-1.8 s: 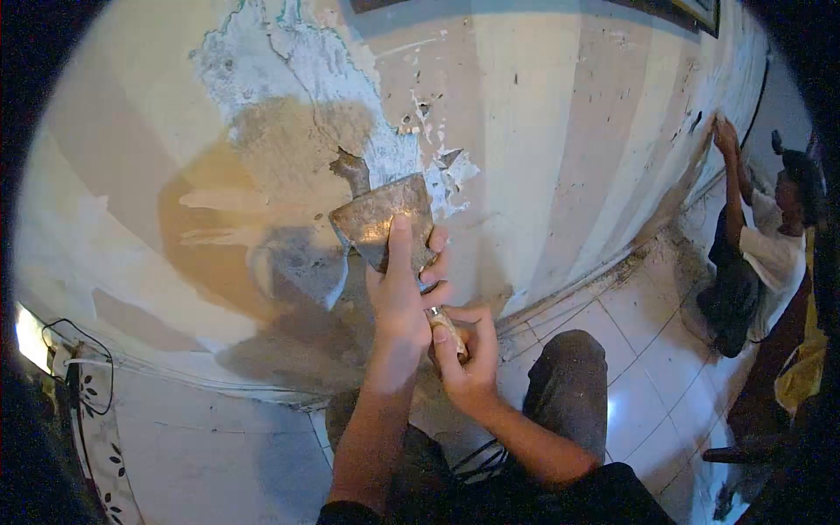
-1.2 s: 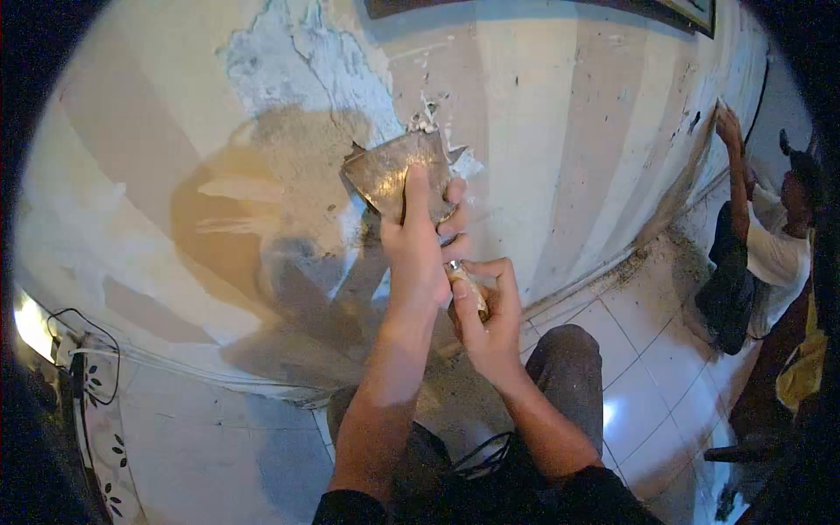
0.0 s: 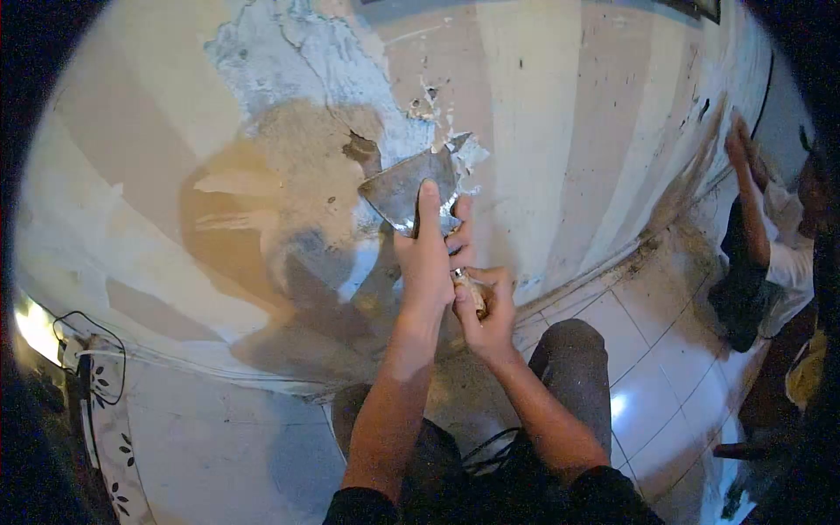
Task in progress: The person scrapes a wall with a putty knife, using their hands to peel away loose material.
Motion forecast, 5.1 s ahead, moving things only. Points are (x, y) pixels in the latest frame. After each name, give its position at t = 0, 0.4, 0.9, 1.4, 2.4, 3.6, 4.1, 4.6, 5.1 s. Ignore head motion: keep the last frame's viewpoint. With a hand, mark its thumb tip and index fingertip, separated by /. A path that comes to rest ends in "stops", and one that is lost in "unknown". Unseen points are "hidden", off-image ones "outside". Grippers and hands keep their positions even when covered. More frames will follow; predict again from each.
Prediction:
wide metal putty knife: (428, 217) (497, 196) (428, 224) (429, 220) (426, 188) (399, 175) (392, 169) (409, 219) (414, 205)
left hand: (430, 179)/(447, 191) (500, 159)/(512, 174) (434, 198)/(450, 212) (427, 188)/(446, 201) (423, 164)/(442, 179) (396, 143)/(416, 157) (392, 137)/(414, 150) (413, 187)/(423, 194) (414, 168)/(432, 177)
right hand: (457, 288)/(469, 273) (502, 274)/(514, 260) (462, 299)/(474, 283) (460, 290)/(471, 275) (464, 277)/(470, 265) (447, 264)/(460, 245) (441, 261)/(452, 250) (454, 291)/(462, 279) (460, 279)/(475, 265)

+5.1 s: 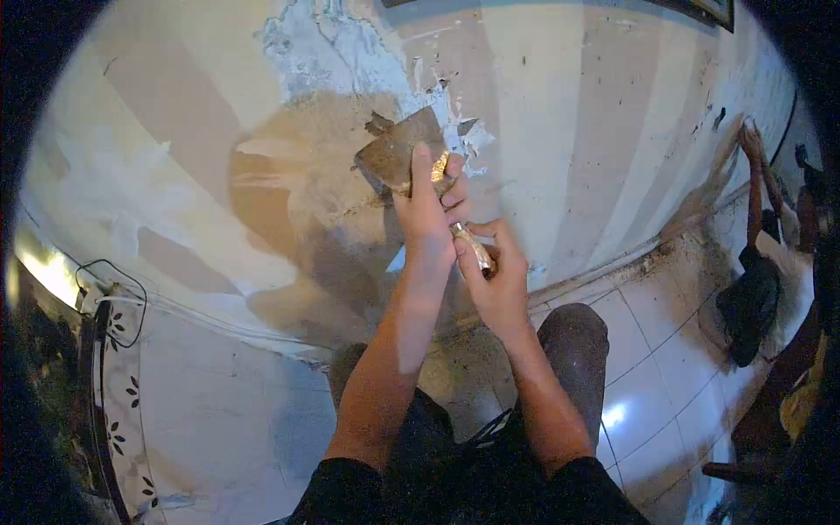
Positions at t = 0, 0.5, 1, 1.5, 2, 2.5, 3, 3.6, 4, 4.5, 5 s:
wide metal putty knife: (423, 176) (411, 155) (404, 176) (399, 142) (415, 163) (408, 160) (412, 57) (416, 162) (403, 151) (393, 78) (397, 135)
left hand: (424, 144)/(440, 153) (411, 107)/(425, 121) (407, 143)/(416, 157) (404, 96)/(417, 108) (414, 128)/(427, 143) (410, 125)/(426, 137) (412, 24)/(427, 41) (418, 126)/(427, 141) (405, 112)/(418, 124) (390, 42)/(409, 56) (398, 105)/(414, 113)
right hand: (459, 245)/(474, 235) (446, 216)/(462, 209) (438, 248)/(447, 239) (436, 209)/(452, 203) (450, 241)/(459, 229) (438, 234)/(454, 225) (453, 153)/(468, 152) (449, 239)/(460, 231) (442, 228)/(454, 221) (442, 160)/(457, 157) (442, 216)/(457, 204)

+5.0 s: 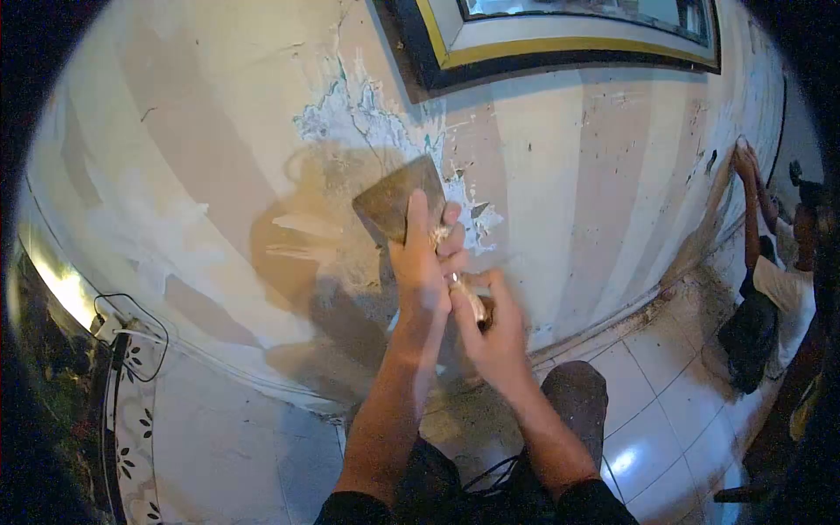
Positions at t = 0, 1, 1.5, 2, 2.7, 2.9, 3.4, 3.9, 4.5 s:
wide metal putty knife: (420, 223) (413, 203) (428, 219) (422, 186) (412, 215) (400, 195) (393, 178) (413, 223) (421, 214)
left hand: (421, 195)/(434, 202) (410, 171)/(424, 180) (428, 188)/(436, 198) (417, 152)/(440, 169) (403, 179)/(419, 192) (395, 163)/(410, 178) (393, 151)/(407, 166) (414, 194)/(426, 209) (425, 181)/(434, 195)
right hand: (458, 295)/(470, 284) (453, 275)/(464, 268) (465, 296)/(473, 288) (460, 251)/(476, 246) (452, 283)/(463, 272) (439, 272)/(448, 263) (436, 262)/(446, 252) (445, 300)/(455, 289) (454, 292)/(463, 280)

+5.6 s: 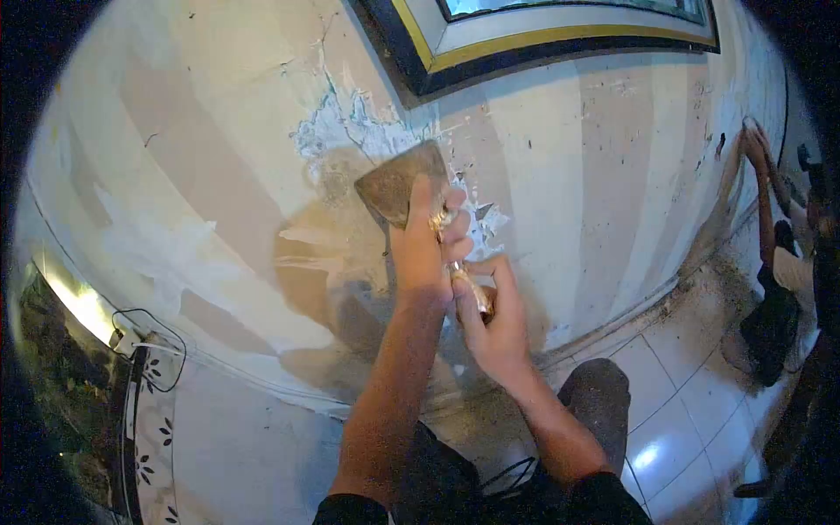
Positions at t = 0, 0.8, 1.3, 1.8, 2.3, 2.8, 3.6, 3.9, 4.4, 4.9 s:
wide metal putty knife: (424, 213) (412, 186) (428, 227) (432, 214) (435, 215) (433, 199) (432, 213) (431, 207) (426, 222) (421, 203)
left hand: (424, 181)/(438, 193) (409, 151)/(430, 166) (426, 194)/(451, 205) (413, 266)/(415, 215) (454, 233)/(467, 199) (449, 236)/(466, 204) (451, 238)/(460, 199) (448, 231)/(462, 196) (444, 254)/(459, 221) (442, 239)/(460, 202)
right hand: (460, 285)/(468, 277) (457, 259)/(466, 253) (448, 308)/(454, 284) (464, 287)/(464, 281) (475, 281)/(477, 272) (476, 271)/(482, 259) (469, 266)/(468, 257) (472, 257)/(474, 249) (462, 282)/(467, 271) (464, 261)/(465, 252)

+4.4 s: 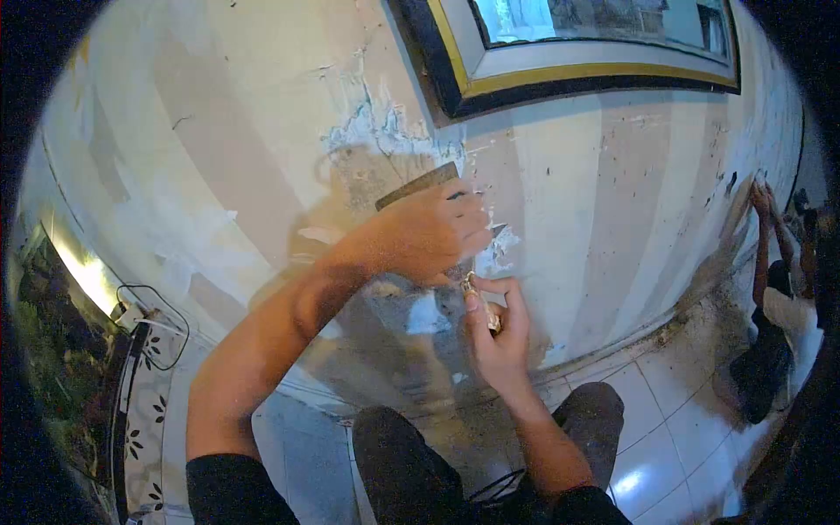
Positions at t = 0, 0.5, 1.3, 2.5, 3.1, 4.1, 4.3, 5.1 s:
wide metal putty knife: (442, 236) (439, 218) (441, 203) (443, 209) (437, 216) (433, 262) (446, 282) (442, 264)
left hand: (456, 269)/(473, 239) (455, 254)/(477, 221) (441, 244)/(469, 214) (456, 249)/(478, 214) (455, 256)/(466, 230) (445, 286)/(457, 270) (464, 303)/(473, 278) (448, 297)/(452, 281)
right hand: (471, 298)/(476, 287) (475, 278)/(477, 270) (477, 268)/(482, 257) (482, 272)/(484, 266) (472, 288)/(477, 278) (471, 319)/(477, 304) (494, 324)/(498, 307) (462, 325)/(454, 319)

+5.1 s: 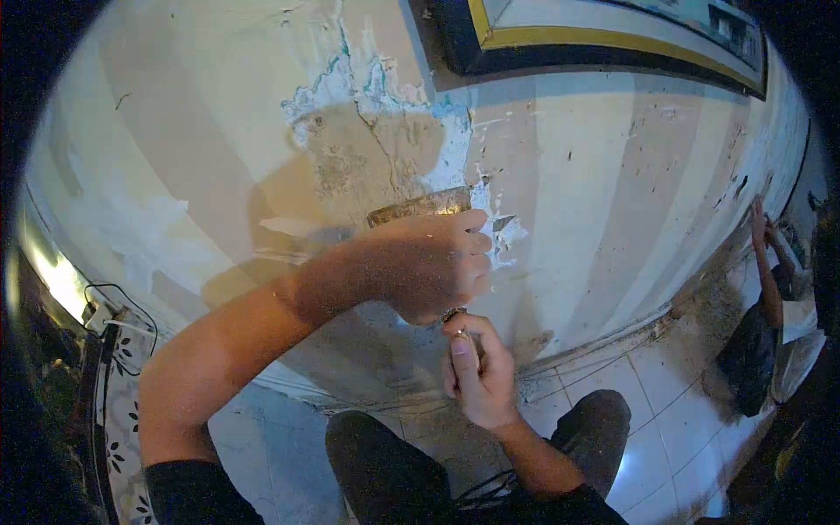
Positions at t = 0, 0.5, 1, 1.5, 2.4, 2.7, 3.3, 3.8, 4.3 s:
wide metal putty knife: (436, 262) (443, 253) (446, 217) (453, 255) (453, 207) (426, 264) (428, 257) (429, 268) (424, 270)
left hand: (442, 303)/(447, 284) (464, 291)/(466, 273) (461, 252)/(476, 235) (464, 293)/(476, 270) (466, 249)/(488, 226) (439, 293)/(455, 274) (433, 291)/(453, 272) (435, 307)/(454, 282) (433, 308)/(447, 286)
right hand: (459, 338)/(448, 329) (466, 325)/(456, 317) (479, 297)/(465, 289) (487, 327)/(471, 321) (489, 284)/(474, 277) (451, 333)/(443, 323) (459, 326)/(448, 313) (461, 334)/(450, 320) (447, 337)/(437, 327)

